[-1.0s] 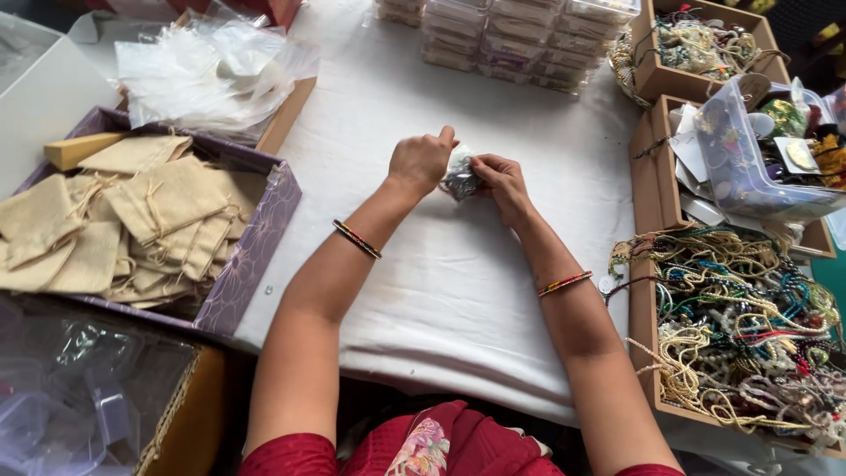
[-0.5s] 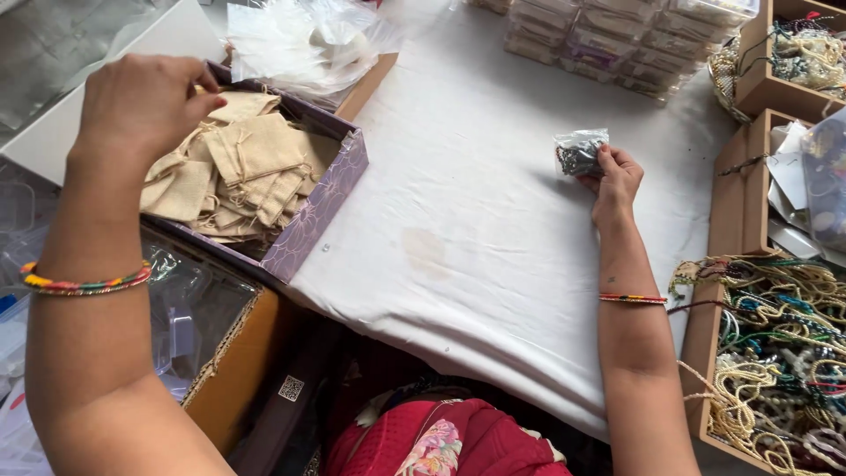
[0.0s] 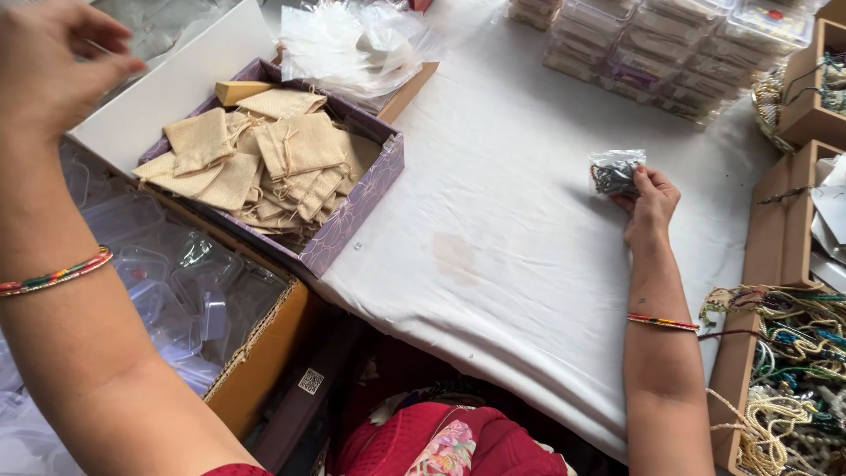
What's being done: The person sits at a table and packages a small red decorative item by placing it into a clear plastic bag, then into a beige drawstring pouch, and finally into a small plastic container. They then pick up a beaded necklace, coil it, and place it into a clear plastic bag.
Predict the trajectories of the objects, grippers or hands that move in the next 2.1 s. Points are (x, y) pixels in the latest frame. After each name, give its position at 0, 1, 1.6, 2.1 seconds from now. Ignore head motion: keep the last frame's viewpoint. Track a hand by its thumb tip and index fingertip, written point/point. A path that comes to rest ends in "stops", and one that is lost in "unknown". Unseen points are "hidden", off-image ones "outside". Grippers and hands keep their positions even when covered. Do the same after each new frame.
beige drawstring pouch: (198, 139) (231, 127) (242, 99) (242, 99)
left hand: (140, 83)/(126, 51) (228, 147)/(224, 125) (254, 165)/(230, 121) (260, 199)/(250, 171)

